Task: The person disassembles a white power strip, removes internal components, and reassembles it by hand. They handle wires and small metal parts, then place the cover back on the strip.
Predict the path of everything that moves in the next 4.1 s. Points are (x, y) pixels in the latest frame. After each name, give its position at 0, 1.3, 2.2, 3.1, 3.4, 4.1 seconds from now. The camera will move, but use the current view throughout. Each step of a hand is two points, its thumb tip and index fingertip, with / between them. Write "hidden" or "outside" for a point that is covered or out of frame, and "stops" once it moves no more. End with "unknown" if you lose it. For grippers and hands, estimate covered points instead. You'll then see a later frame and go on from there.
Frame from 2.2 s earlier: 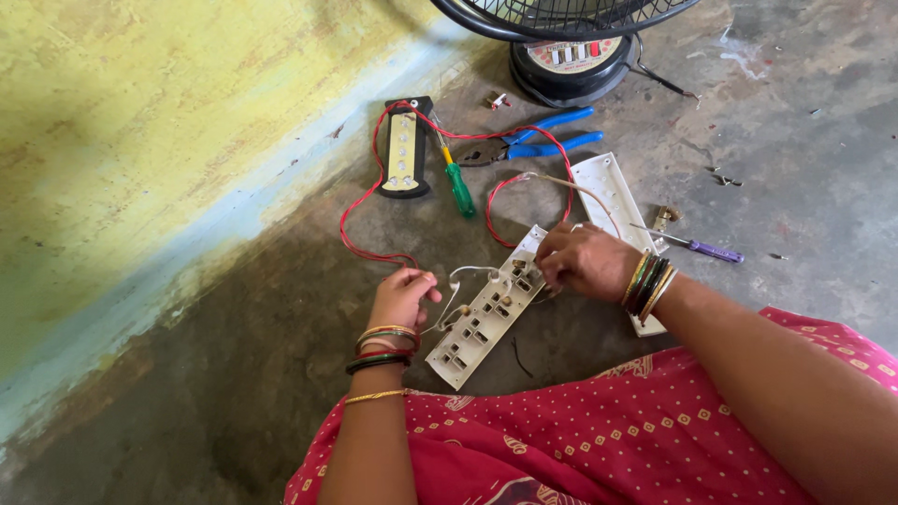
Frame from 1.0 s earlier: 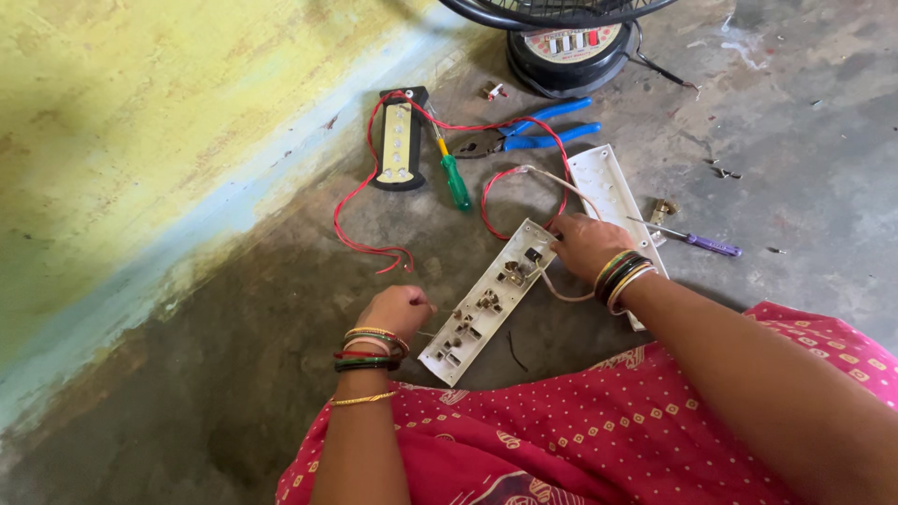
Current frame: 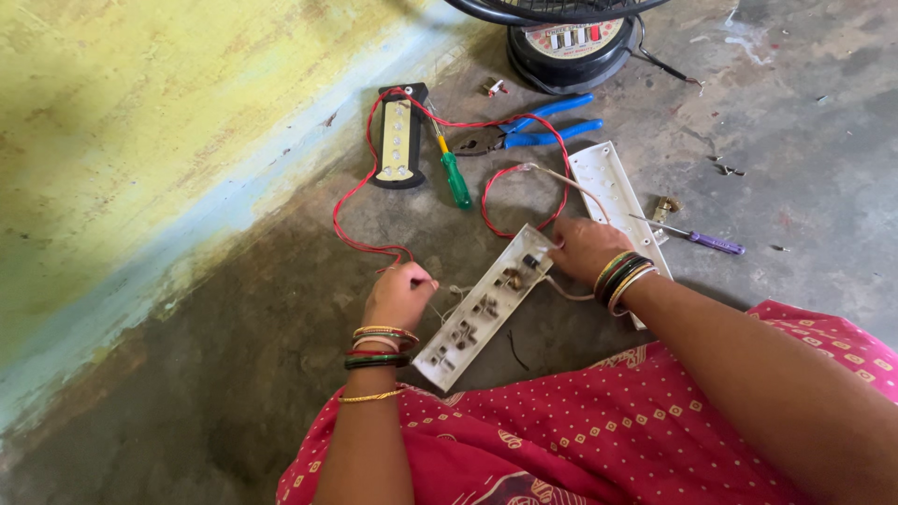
white power strip socket housing: (485, 307) (488, 289) (501, 278) (497, 284) stops
white wires with metal contacts: (469, 297) (474, 244) (488, 257) (489, 252) (505, 246) (514, 237)
left hand: (434, 285)/(426, 285) (405, 247)/(406, 232) (449, 267)/(451, 253) (482, 271)/(475, 241) (512, 281)/(516, 248) (496, 259)/(508, 267)
right hand: (551, 252)/(562, 242) (544, 236)/(543, 231) (545, 228)/(551, 192) (520, 242)/(523, 232) (529, 224)/(539, 219) (563, 190)/(569, 198)

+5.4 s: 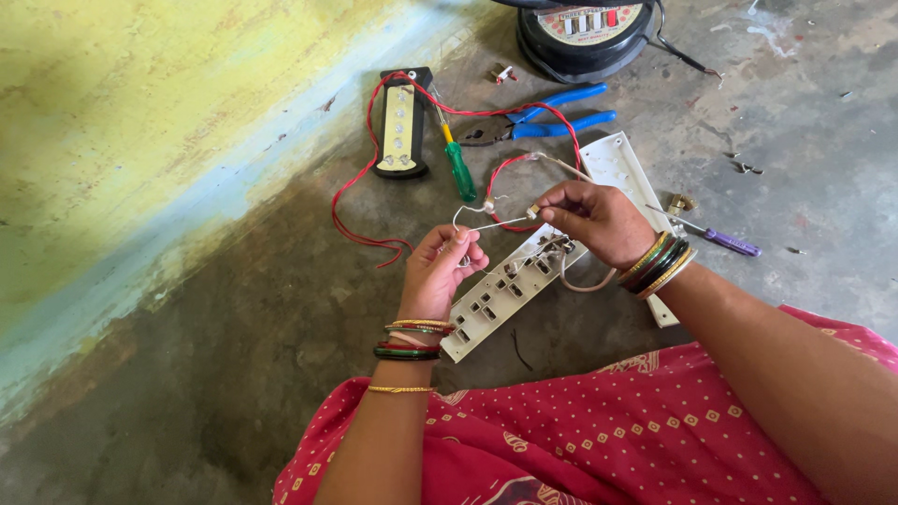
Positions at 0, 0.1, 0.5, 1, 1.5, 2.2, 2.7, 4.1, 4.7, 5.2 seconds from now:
white power strip socket housing: (508, 286) (508, 286) (508, 286) (508, 286) (508, 286) (526, 268) (521, 268) (513, 283) stops
white wires with metal contacts: (494, 224) (494, 225) (497, 233) (493, 246) (483, 247) (491, 218) (491, 226) (498, 242) (496, 248) (503, 235)
left hand: (460, 235)/(472, 236) (459, 233)/(470, 237) (475, 241)/(482, 225) (478, 244)/(485, 226) (435, 230)/(449, 225) (417, 231)/(424, 216) (422, 230)/(434, 219) (464, 262)/(456, 274) (469, 261)/(460, 262) (487, 261)/(467, 216)
right hand: (545, 216)/(541, 211) (544, 217)/(540, 213) (537, 232)/(533, 222) (532, 250)/(523, 237) (550, 213)/(540, 199) (570, 215)/(570, 201) (557, 235)/(539, 208) (564, 218)/(562, 212) (525, 271)/(514, 261) (536, 230)/(516, 242)

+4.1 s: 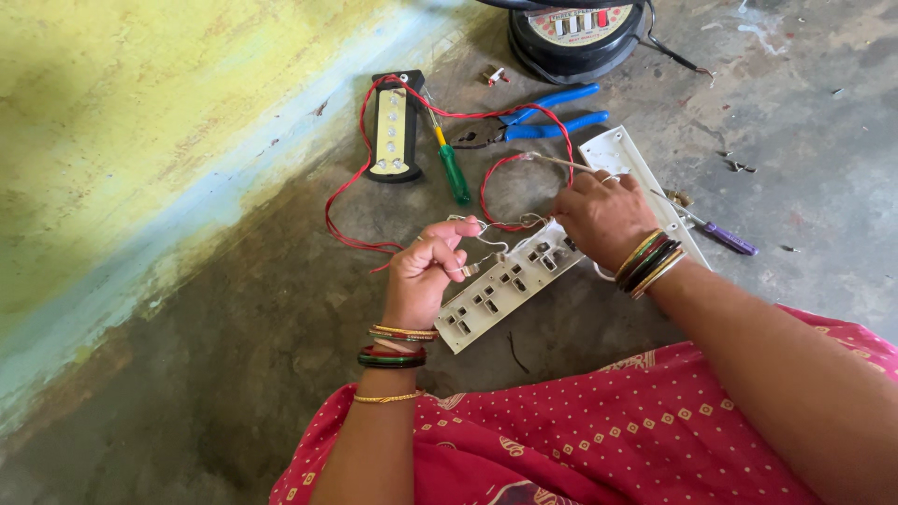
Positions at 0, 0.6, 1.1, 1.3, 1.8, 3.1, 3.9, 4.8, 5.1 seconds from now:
white power strip socket housing: (509, 282) (509, 279) (509, 279) (509, 279) (524, 262) (521, 278) (507, 293) (529, 251) (531, 251)
white wires with metal contacts: (494, 241) (492, 248) (498, 234) (502, 239) (505, 229) (501, 253) (488, 263) (509, 232) (520, 246)
left hand: (460, 262)/(452, 274) (465, 261)/(456, 262) (483, 261)/(463, 216) (492, 274)/(474, 220) (476, 257)/(455, 208) (480, 240)/(481, 241) (452, 236)/(452, 242) (484, 247)/(476, 234) (513, 280)/(506, 256)
right hand: (560, 216)/(557, 211) (521, 270)/(510, 260) (532, 229)/(512, 241) (538, 221)/(516, 235) (571, 180)/(553, 184) (569, 237)/(557, 217) (587, 287)/(584, 289) (571, 238)/(554, 219) (569, 235)/(556, 222)

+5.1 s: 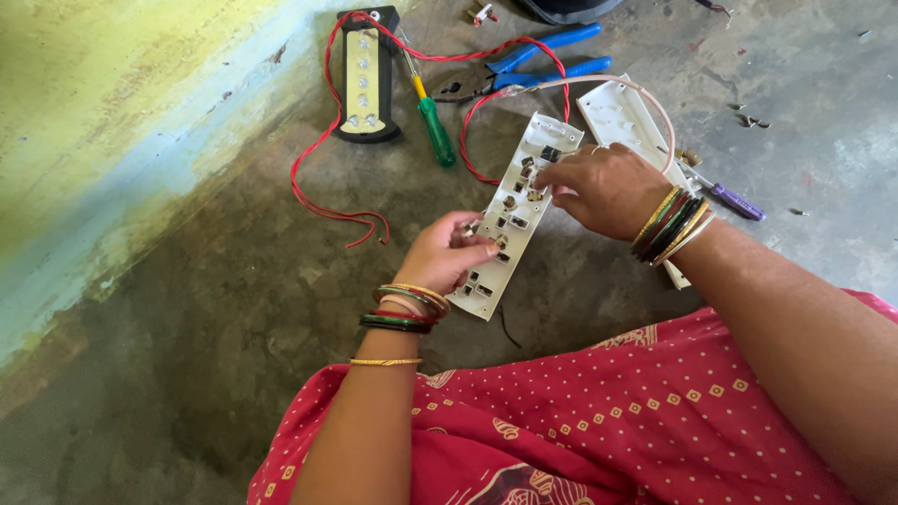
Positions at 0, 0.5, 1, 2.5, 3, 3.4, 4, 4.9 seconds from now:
white power strip socket housing: (515, 216) (518, 224) (516, 230) (418, 199) (416, 185) (456, 206) (480, 228) (491, 240)
white wires with metal contacts: (502, 210) (507, 227) (521, 232) (520, 216) (492, 185) (519, 199) (512, 218) (515, 225)
left hand: (495, 248)/(487, 221) (493, 258)/(485, 264) (510, 263)/(501, 269) (380, 227)/(429, 151) (404, 212)/(407, 135) (451, 209)/(451, 148) (451, 205)/(468, 159) (451, 197)/(474, 163)
right hand: (555, 198)/(541, 184) (572, 203)/(565, 199) (550, 198)/(531, 175) (540, 183)/(511, 177) (531, 176)/(525, 161) (520, 183)/(518, 161) (505, 219)/(502, 198) (505, 220)/(497, 197)

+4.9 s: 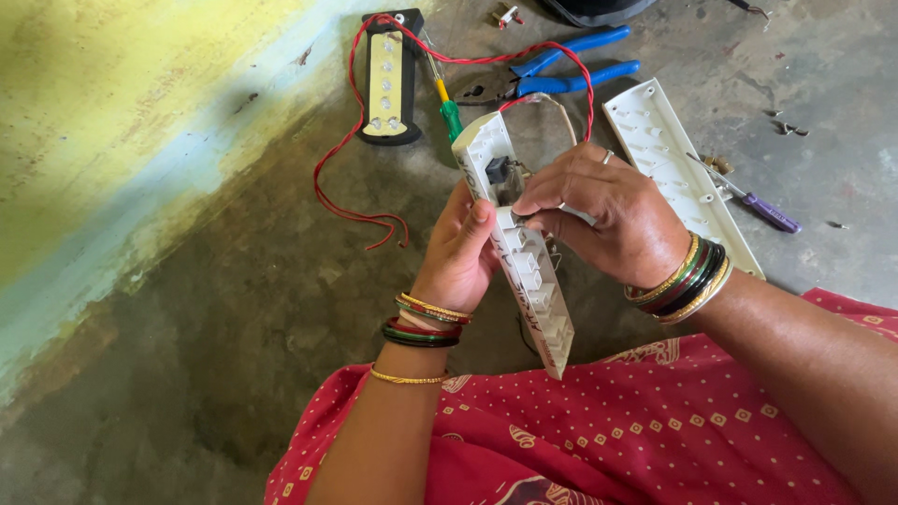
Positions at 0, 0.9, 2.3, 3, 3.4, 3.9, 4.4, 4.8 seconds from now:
white power strip socket housing: (516, 245) (519, 252) (529, 263) (484, 245) (480, 235) (487, 239) (486, 241) (504, 252)
white wires with metal contacts: (544, 236) (552, 249) (560, 252) (535, 221) (529, 224) (532, 234) stops
left hand: (478, 205)/(501, 167) (479, 208)/(505, 174) (501, 211)/(530, 185) (400, 182)/(488, 158) (404, 186)/(480, 157) (417, 183)/(488, 163) (424, 184)/(485, 169) (451, 184)/(514, 182)
right hand: (533, 229)/(526, 207) (533, 227)/(523, 206) (538, 223)/(537, 209) (547, 209)/(536, 190) (530, 238)/(529, 208) (528, 232)/(531, 208) (534, 224)/(525, 210) (529, 234)/(514, 217)

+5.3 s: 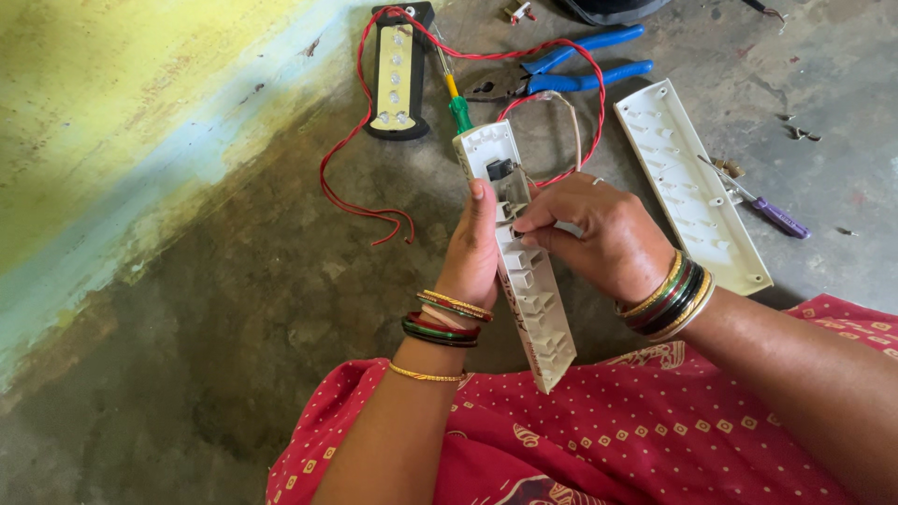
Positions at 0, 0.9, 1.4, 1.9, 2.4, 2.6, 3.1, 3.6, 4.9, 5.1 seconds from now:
white power strip socket housing: (516, 254) (526, 266) (503, 252) (481, 245) (486, 240) (488, 239) (492, 242) stops
white wires with metal contacts: (530, 224) (540, 225) (545, 225) (534, 242) (526, 221) (546, 241) (569, 243) (543, 215) (549, 203) (550, 210)
left hand: (470, 185)/(521, 179) (502, 197)/(536, 180) (417, 179)/(520, 163) (381, 176)/(493, 157) (388, 174)/(481, 153) (397, 173)/(480, 154) (411, 173)/(494, 165) (412, 177)/(491, 158) (427, 179)/(510, 177) (425, 178)/(509, 176)
right hand: (533, 238)/(527, 224) (537, 245)/(547, 234) (560, 202)/(561, 191) (556, 217)/(545, 205) (536, 245)/(530, 214) (543, 234)/(526, 207) (550, 219)/(545, 191) (541, 214)/(542, 189) (546, 222)/(545, 189) (546, 228)/(534, 209)

